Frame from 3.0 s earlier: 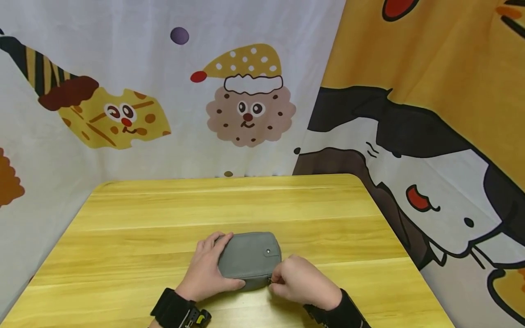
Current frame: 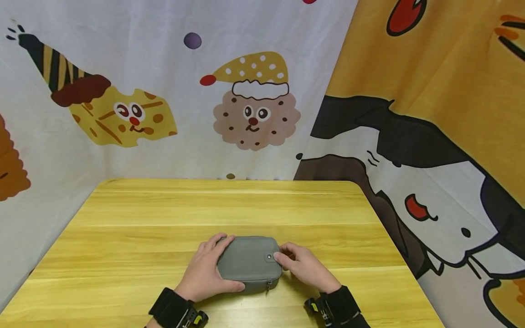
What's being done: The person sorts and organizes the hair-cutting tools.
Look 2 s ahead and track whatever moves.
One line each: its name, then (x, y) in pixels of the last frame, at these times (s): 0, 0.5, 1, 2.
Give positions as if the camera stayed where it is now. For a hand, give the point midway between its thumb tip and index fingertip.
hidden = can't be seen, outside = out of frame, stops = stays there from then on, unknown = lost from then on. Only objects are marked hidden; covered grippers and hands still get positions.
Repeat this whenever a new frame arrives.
left hand: (242, 261) (242, 261) (237, 254) (221, 250)

